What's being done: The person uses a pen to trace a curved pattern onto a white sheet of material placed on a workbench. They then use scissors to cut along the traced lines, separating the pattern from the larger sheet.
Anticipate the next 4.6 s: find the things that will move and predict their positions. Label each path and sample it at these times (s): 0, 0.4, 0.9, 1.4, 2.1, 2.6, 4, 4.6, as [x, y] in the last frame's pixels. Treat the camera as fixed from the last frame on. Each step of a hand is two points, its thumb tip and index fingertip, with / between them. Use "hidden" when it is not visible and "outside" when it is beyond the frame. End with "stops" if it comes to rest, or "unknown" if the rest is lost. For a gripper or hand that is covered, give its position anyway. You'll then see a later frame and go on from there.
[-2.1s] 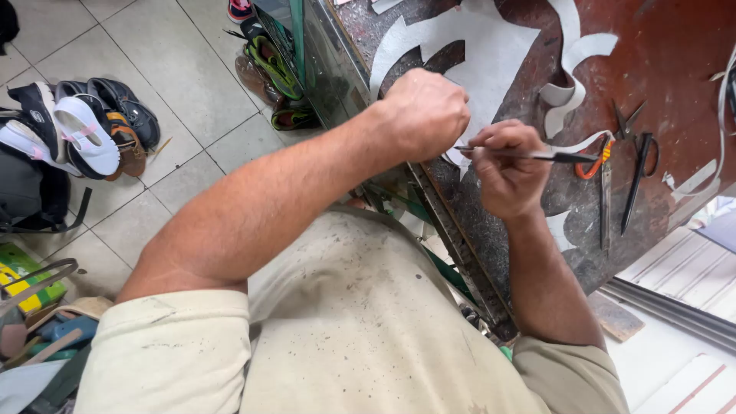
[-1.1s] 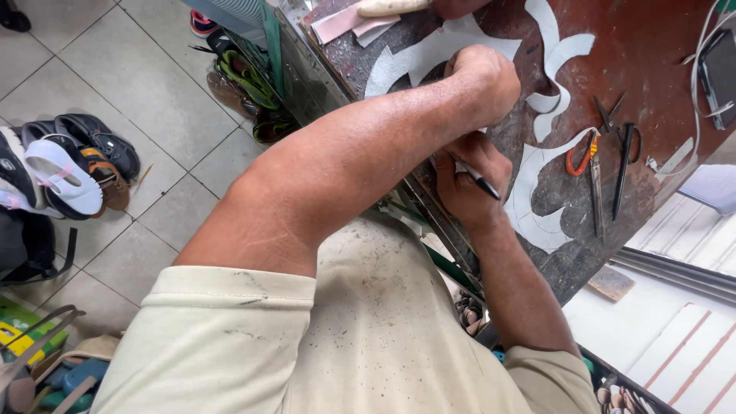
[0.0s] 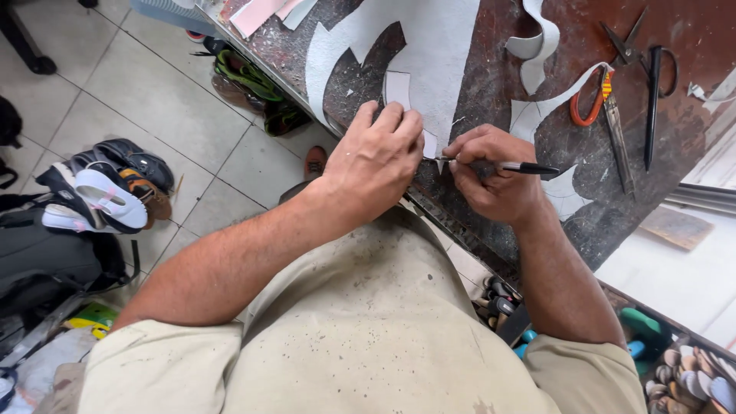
pen with black end: [500, 166] [503, 146] [470, 119] [457, 68] [446, 155] [504, 174] [480, 111] [460, 148]
curved paper pattern template: [401, 109] [407, 114] [400, 102] [398, 103] [406, 117] [428, 129] [425, 92] [429, 88]
left hand: [411, 152]/[412, 137] [415, 164]/[430, 143] [400, 172]/[425, 144] [399, 163]/[421, 142] [396, 113]/[391, 80] [387, 149]/[385, 169] [412, 124]/[417, 108] [413, 122]/[414, 104]
right hand: [450, 158]/[459, 165] [458, 140]/[468, 147] [428, 117]/[437, 119] [416, 66]/[427, 63] [420, 141]/[430, 121] [488, 145]/[498, 139] [455, 92]/[462, 82] [436, 127]/[449, 115]

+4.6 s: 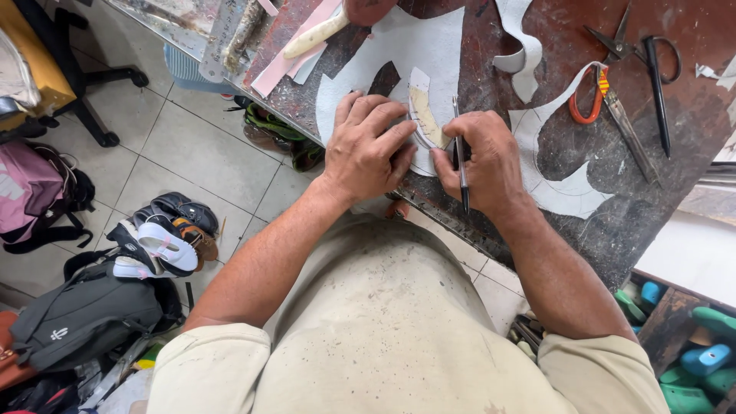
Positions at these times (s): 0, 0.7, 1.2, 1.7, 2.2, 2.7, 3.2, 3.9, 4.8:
pen with black end: [461, 161] [462, 159] [464, 157] [510, 161] [463, 155] [480, 157] [480, 171] [522, 169] [500, 172]
curved paper pattern template: [424, 113] [420, 113] [422, 117] [424, 118] [422, 122] [412, 155] [407, 150] [414, 150] [416, 154]
left hand: [415, 144]/[412, 129] [404, 140]/[407, 136] [396, 140]/[411, 138] [397, 142]/[412, 127] [368, 120]/[360, 92] [409, 153]/[398, 114] [385, 136]/[384, 96] [417, 166]/[419, 161] [408, 165]/[411, 162]
right hand: [437, 145]/[446, 133] [435, 144]/[447, 132] [434, 146]/[448, 132] [478, 150]/[482, 140] [443, 150]/[450, 137] [445, 139]/[464, 140] [444, 157]/[457, 146] [487, 143]/[485, 143] [447, 161]/[451, 163]

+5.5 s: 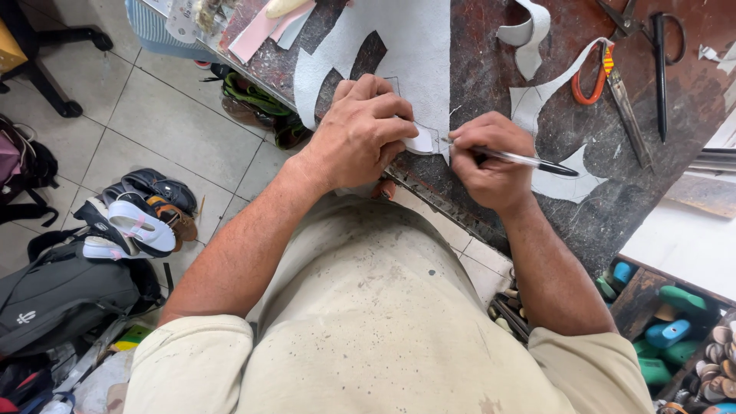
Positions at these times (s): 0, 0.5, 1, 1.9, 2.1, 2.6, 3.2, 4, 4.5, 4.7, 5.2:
pen with black end: [511, 158] [443, 180] [469, 183] [480, 153] [466, 153] [506, 150] [479, 124] [483, 112] [479, 128] stops
curved paper pattern template: [412, 135] [402, 119] [405, 124] [407, 120] [407, 121] [429, 112] [418, 80] [420, 81] [428, 81] stops
left hand: [405, 138]/[414, 135] [394, 140]/[391, 65] [398, 121]/[401, 120] [391, 94]/[396, 64] [395, 94]/[397, 64] [426, 149]/[422, 162] [406, 119]/[399, 113] [409, 99]/[407, 68] [393, 38]/[429, 44] [404, 34]/[438, 31] [409, 42]/[435, 27]
right hand: [452, 143]/[458, 148] [419, 145]/[422, 137] [441, 129]/[440, 132] [445, 135]/[452, 120] [441, 135]/[446, 124] [446, 122]/[467, 112] [426, 94]/[454, 81] [428, 79]/[454, 69] [456, 112]/[459, 94] stops

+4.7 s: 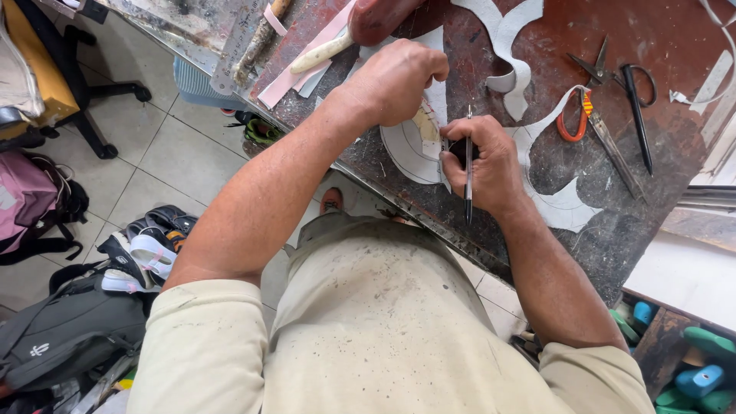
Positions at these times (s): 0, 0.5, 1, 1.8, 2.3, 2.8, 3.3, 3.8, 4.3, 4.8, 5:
curved paper pattern template: [427, 127] [425, 122] [418, 113] [422, 121] stops
left hand: [405, 86]/[435, 84] [410, 93]/[431, 80] [392, 127]/[382, 79] [400, 133]/[388, 85] [414, 132]/[391, 82] [418, 127]/[396, 86] [398, 131]/[380, 79] [383, 125]/[390, 66] [383, 122]/[387, 69] stops
right hand: [447, 153]/[451, 140] [451, 151]/[452, 135] [454, 154]/[456, 136] [459, 150]/[456, 137] [448, 152]/[455, 139] [436, 162]/[452, 140] [436, 163]/[451, 142] [440, 162]/[453, 143] stops

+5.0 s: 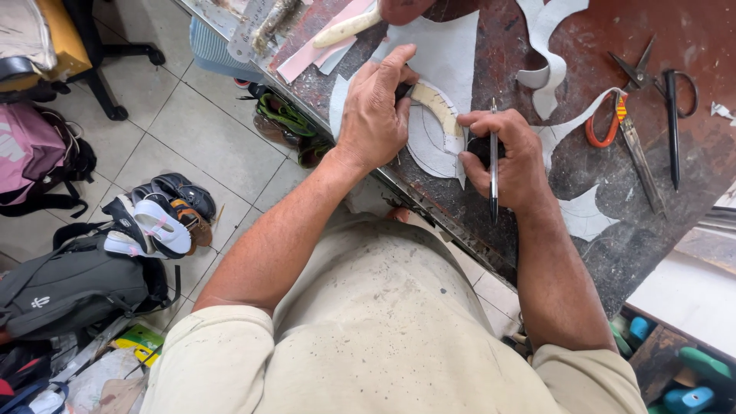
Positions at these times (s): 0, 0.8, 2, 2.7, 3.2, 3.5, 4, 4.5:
left hand: [398, 102]/[408, 48] [405, 95]/[407, 55] [447, 131]/[432, 95] [450, 133]/[435, 95] [453, 131]/[430, 94] [451, 130]/[428, 93] [431, 141]/[412, 107] [428, 139]/[414, 95]
right hand: [462, 152]/[474, 132] [461, 152]/[475, 131] [473, 142]/[482, 128] [472, 142]/[481, 127] [465, 152]/[478, 128] [466, 150]/[477, 129] [462, 147]/[469, 127] [459, 145]/[470, 129]

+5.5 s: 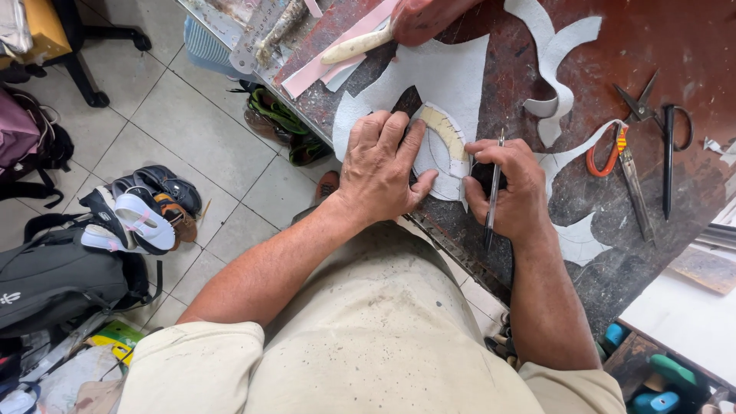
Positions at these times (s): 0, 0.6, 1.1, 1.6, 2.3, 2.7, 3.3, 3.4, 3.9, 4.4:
pen with black end: [495, 191] [515, 186] [502, 183] [497, 186] [503, 192] [504, 191] [504, 188] [500, 188] [530, 170] [504, 81]
left hand: [433, 167]/[420, 123] [452, 155]/[430, 135] [454, 156]/[434, 131] [451, 143]/[433, 133] [453, 149]/[436, 129] [453, 149]/[437, 129] [452, 152]/[436, 131] [457, 157]/[439, 130] [453, 167]/[447, 131] [443, 168]/[447, 127]
right hand: [465, 173]/[477, 161] [477, 169]/[495, 151] [480, 175]/[483, 152] [479, 180]/[481, 159] [475, 180]/[483, 166] [476, 178]/[489, 165] [473, 174]/[485, 162] [469, 177]/[479, 163] [502, 159]/[490, 152] [447, 93]/[459, 84]

